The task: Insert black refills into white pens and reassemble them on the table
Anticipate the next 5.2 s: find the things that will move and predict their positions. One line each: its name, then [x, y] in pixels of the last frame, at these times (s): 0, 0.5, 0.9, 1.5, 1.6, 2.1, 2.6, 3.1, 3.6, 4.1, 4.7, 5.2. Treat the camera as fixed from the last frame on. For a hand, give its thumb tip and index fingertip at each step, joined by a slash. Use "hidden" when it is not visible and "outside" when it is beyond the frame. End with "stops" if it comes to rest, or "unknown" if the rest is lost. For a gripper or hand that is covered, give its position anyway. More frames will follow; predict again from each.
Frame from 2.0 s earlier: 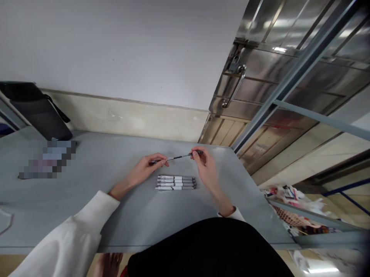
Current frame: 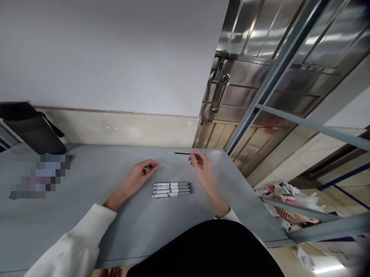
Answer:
black ink refill: [182, 153] [181, 154] [181, 154] [182, 154] [181, 154] [181, 156] [183, 155] [183, 155] [178, 157] [176, 159] [169, 165] [167, 166]
dark pen grip section: [194, 162] [192, 162] [192, 162] [192, 163] [192, 163] [192, 164] [194, 165] [193, 164] [190, 164] [189, 164] [184, 168] [181, 170]
right hand: [192, 155]/[190, 155] [192, 154]/[189, 157] [192, 154]/[189, 157] [192, 155]/[189, 158] [192, 154]/[189, 158] [193, 153]/[189, 161] [196, 153]/[191, 163] [193, 153]/[190, 163] [188, 157]/[186, 159] [186, 159]/[185, 160] [179, 163]/[178, 166] [180, 160]/[177, 167]

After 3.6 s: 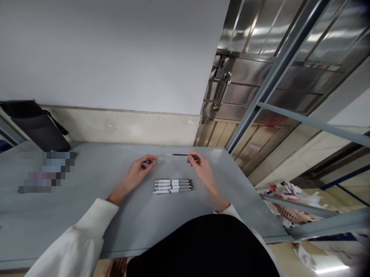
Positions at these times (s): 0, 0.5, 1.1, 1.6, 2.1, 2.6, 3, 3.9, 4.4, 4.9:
black and clear pen (barrel): [150, 162] [151, 162] [153, 165] [153, 165] [151, 163] [152, 164] [158, 166] [162, 166] stops
black ink refill: [179, 155] [177, 156] [170, 162] [168, 163] [166, 160] [166, 161] [166, 164] hidden hidden hidden
dark pen grip section: [191, 161] [190, 161] [184, 165] [182, 167] [187, 157] [184, 159] [177, 163] [175, 166] stops
left hand: [157, 162]/[158, 160] [156, 162]/[158, 160] [160, 164]/[162, 163] [161, 165]/[163, 164] [159, 163]/[160, 162] [160, 164]/[161, 163] [162, 166]/[164, 165] stops
right hand: [188, 155]/[187, 157] [187, 156]/[186, 157] [180, 160]/[179, 163] [181, 158]/[178, 164] [185, 157]/[185, 156] [182, 159]/[182, 158] [176, 165]/[175, 163] stops

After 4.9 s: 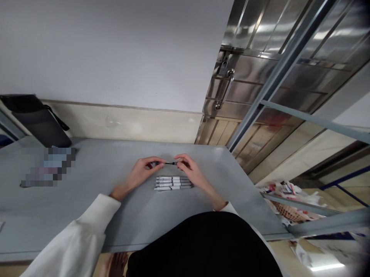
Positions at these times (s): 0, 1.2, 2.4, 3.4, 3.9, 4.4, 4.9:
black and clear pen (barrel): [164, 163] [171, 154] [198, 152] [199, 151] stops
left hand: [164, 164]/[166, 164] [175, 147]/[175, 153] [165, 156]/[167, 160] [166, 158]/[168, 163] stops
right hand: [177, 162]/[174, 161] [180, 146]/[175, 145] [211, 137]/[207, 144] stops

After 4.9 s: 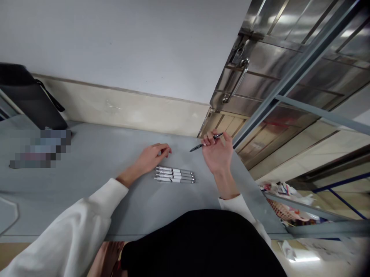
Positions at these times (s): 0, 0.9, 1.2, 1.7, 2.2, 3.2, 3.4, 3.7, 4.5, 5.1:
black and clear pen (barrel): [206, 142] [180, 143] [180, 143] [177, 158] [176, 166] [175, 167] [175, 167] [175, 167] [175, 163] [176, 149]
bunch of white pens: [175, 175] [175, 175] [175, 175] [175, 175] [175, 175] [175, 175] [175, 175] [175, 175] [174, 170] [176, 154]
left hand: [169, 150]/[171, 154] [169, 141]/[167, 143] [168, 140]/[166, 142] [165, 157]/[167, 156] [165, 165]/[167, 164] [164, 154]/[165, 161] [161, 152]/[162, 159] [161, 152]/[163, 156] [157, 157]/[159, 150] [163, 142]/[165, 138]
right hand: [221, 130]/[217, 137] [193, 141]/[191, 144] [193, 140]/[192, 143] [187, 158]/[186, 160] [186, 166]/[185, 168] [188, 159]/[187, 166] [192, 157]/[190, 163] [200, 160]/[196, 163] [190, 159]/[186, 153] [187, 146]/[183, 140]

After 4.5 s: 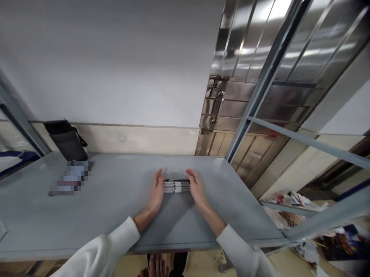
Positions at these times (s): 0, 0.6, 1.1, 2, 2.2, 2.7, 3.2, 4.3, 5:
black and clear pen (barrel): [176, 181] [177, 168] stops
bunch of white pens: [176, 187] [177, 173] stops
left hand: [161, 177]/[162, 171] [166, 163]/[166, 160] [164, 165]/[166, 160] [167, 171]/[174, 170] [167, 171]/[173, 170] [173, 178]/[176, 171] [170, 173]/[174, 166] [156, 173]/[160, 174] [160, 171]/[165, 172]
right hand: [189, 176]/[185, 171] [186, 165]/[182, 159] [186, 171]/[180, 163] [188, 169]/[184, 169] [189, 169]/[184, 169] [189, 170]/[185, 170] [190, 170]/[186, 170] [196, 176]/[191, 176] [195, 176]/[191, 177]

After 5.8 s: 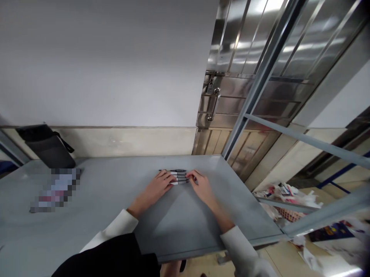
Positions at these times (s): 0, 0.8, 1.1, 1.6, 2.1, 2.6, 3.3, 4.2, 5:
left hand: [174, 184]/[177, 183] [173, 180]/[178, 177] [165, 177]/[174, 175] [166, 177]/[171, 178] [165, 177]/[171, 178] [167, 179]/[172, 180] [166, 180]/[172, 181] [168, 178]/[176, 173] [167, 177]/[175, 172]
right hand: [191, 177]/[186, 179] [184, 175]/[182, 182] [183, 173]/[181, 181] [180, 175]/[179, 180] [178, 177]/[177, 175] [179, 176]/[177, 177] [180, 177]/[179, 176] [187, 168]/[185, 170] [187, 169]/[187, 179]

